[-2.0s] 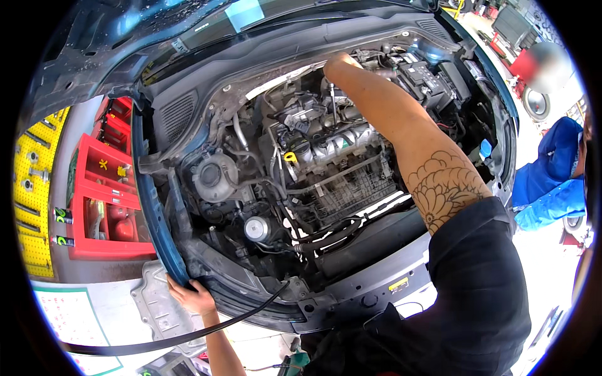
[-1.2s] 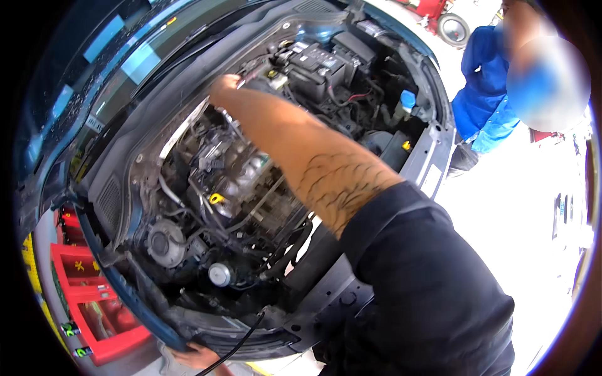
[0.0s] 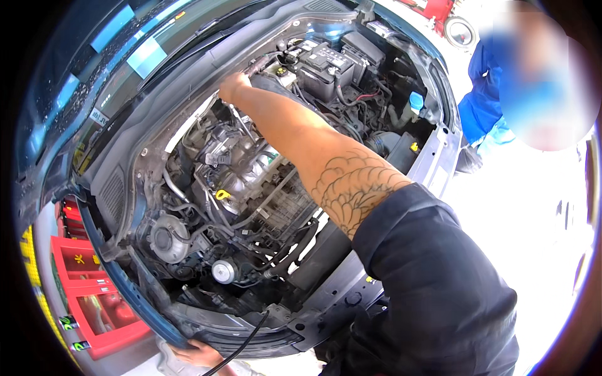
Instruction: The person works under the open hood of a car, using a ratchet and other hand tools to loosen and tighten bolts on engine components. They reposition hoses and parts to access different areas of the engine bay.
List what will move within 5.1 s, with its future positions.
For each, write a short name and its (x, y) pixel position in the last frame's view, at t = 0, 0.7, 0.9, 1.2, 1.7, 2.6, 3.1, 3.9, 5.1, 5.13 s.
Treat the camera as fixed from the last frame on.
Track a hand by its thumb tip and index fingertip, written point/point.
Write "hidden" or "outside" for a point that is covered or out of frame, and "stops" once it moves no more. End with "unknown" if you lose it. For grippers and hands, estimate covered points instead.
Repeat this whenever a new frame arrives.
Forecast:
ratchet wrench with long extension and black-green handle: (233, 109) (240, 115) (242, 116) (239, 103) (243, 117) (243, 100) (240, 76) (257, 73) (260, 107) (261, 109)
right hand: (240, 104)/(240, 98) (232, 106)/(233, 101) (238, 100)/(243, 95) (237, 97)/(231, 92) (240, 107)/(235, 101) (253, 89)/(245, 86) (251, 77)/(262, 76) (267, 79)/(276, 79) (249, 93)/(251, 100) (245, 93)/(246, 100)

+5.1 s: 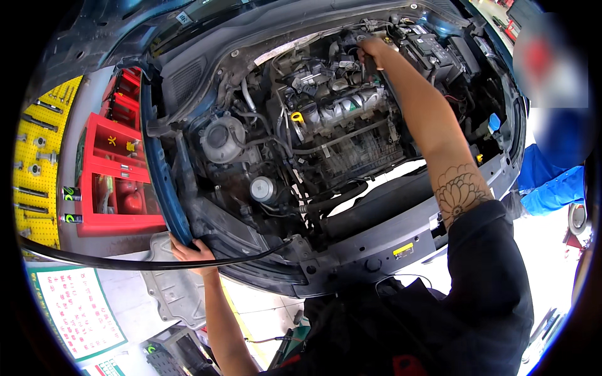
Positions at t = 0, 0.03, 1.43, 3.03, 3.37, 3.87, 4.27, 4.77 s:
ratchet wrench with long extension and black-green handle: (362, 58) (362, 61) (337, 51) (335, 49) (335, 47) (326, 49) stops
left hand: (193, 241)/(169, 232) (191, 242)/(168, 234) (335, 59)/(317, 60) (323, 59)/(315, 56) (329, 53)/(315, 51) (323, 56)/(311, 55) (325, 51)/(315, 50) (325, 52)/(312, 50)
right hand: (356, 42)/(356, 49) (353, 41)/(352, 47) (346, 43)/(349, 43) (347, 39)/(342, 41) (347, 38)/(348, 41) (336, 50)/(339, 49) (341, 48)/(342, 49) (342, 51)/(343, 51)

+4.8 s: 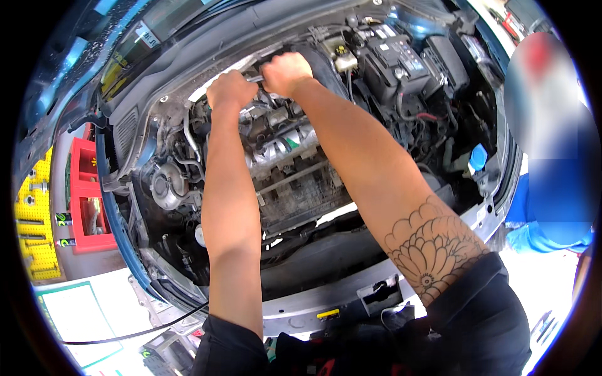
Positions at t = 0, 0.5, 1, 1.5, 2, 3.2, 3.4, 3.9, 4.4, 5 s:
ratchet wrench with long extension and black-green handle: (256, 79) (255, 80) (264, 87) (271, 89) (288, 82) (281, 71) (279, 70) (278, 67) (272, 66) (279, 67)
left hand: (247, 87)/(238, 84) (245, 87)/(236, 85) (265, 102)/(251, 102) (279, 98)/(274, 104) (298, 89)/(297, 90) (286, 77)/(264, 77) (283, 73)/(259, 87) (285, 68)/(259, 80) (277, 68)/(260, 68) (281, 55)/(255, 67)
right hand: (271, 81)/(275, 78) (270, 82)/(275, 80) (270, 88)/(269, 81) (270, 79)/(271, 74) (271, 65)/(272, 56) (393, 137)/(390, 128) (390, 138)/(388, 133) (385, 145)/(382, 142) (382, 153)/(379, 152) (382, 157)/(380, 154)

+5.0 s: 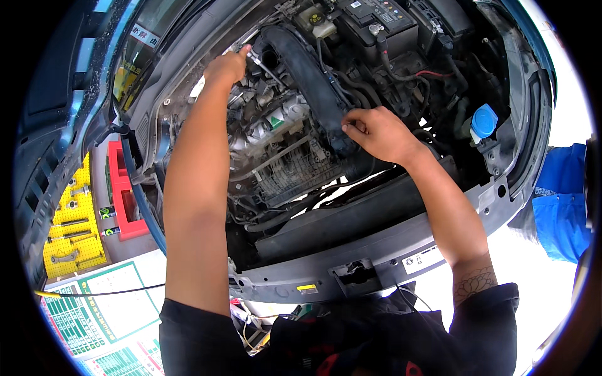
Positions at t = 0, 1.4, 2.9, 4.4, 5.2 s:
left hand: (246, 44)/(231, 60) (246, 52)/(236, 69) (262, 47)/(249, 52) (250, 63)/(237, 56) (250, 65)/(238, 53)
right hand: (348, 129)/(349, 125) (348, 148)/(351, 142) (355, 146)/(359, 141) stops

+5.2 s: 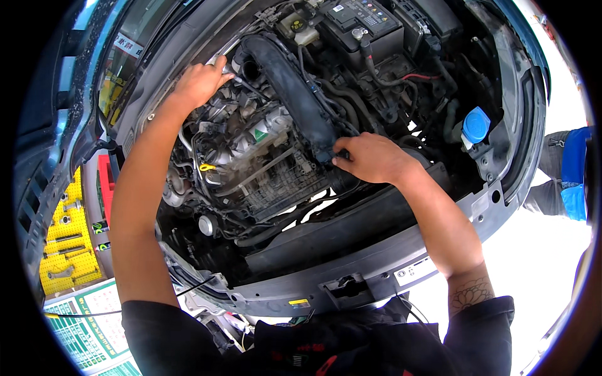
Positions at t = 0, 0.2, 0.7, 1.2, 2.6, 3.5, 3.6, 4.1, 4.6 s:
ratchet wrench with long extension and black-green handle: (226, 69) (225, 69) (215, 75) (214, 89) (223, 69) (235, 67) (222, 71) (235, 66) (230, 78)
left hand: (230, 77)/(218, 65) (231, 72)/(213, 66) (216, 75)/(203, 77) (232, 71)/(217, 80) (230, 59)/(214, 73) (238, 61)/(226, 61) (229, 72)/(221, 62) (238, 54)/(232, 69) (227, 54)/(240, 61)

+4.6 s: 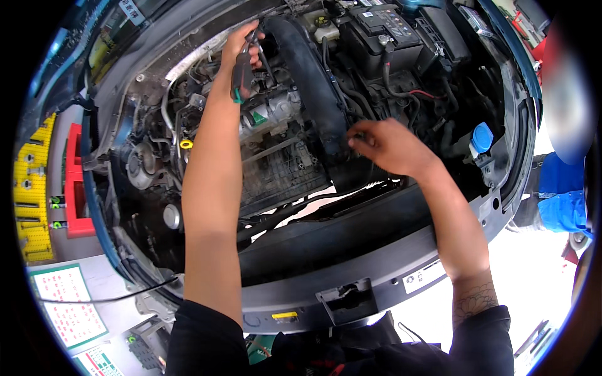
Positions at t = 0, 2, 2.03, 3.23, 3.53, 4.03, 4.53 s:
ratchet wrench with long extension and black-green handle: (249, 47) (261, 30) (261, 28) (282, 31) (250, 28) (263, 23) (252, 25)
left hand: (257, 20)/(265, 34) (269, 50)/(274, 50) (271, 51)/(277, 51) (269, 61)/(268, 56) (271, 58)/(273, 59) (278, 56)/(282, 56) (272, 57)/(275, 56)
right hand: (357, 143)/(356, 137) (257, 3)/(233, 14) outside/(235, 11) (253, 9)/(238, 29) (256, 2)/(232, 33) outside/(238, 23) (243, 4)/(226, 29)

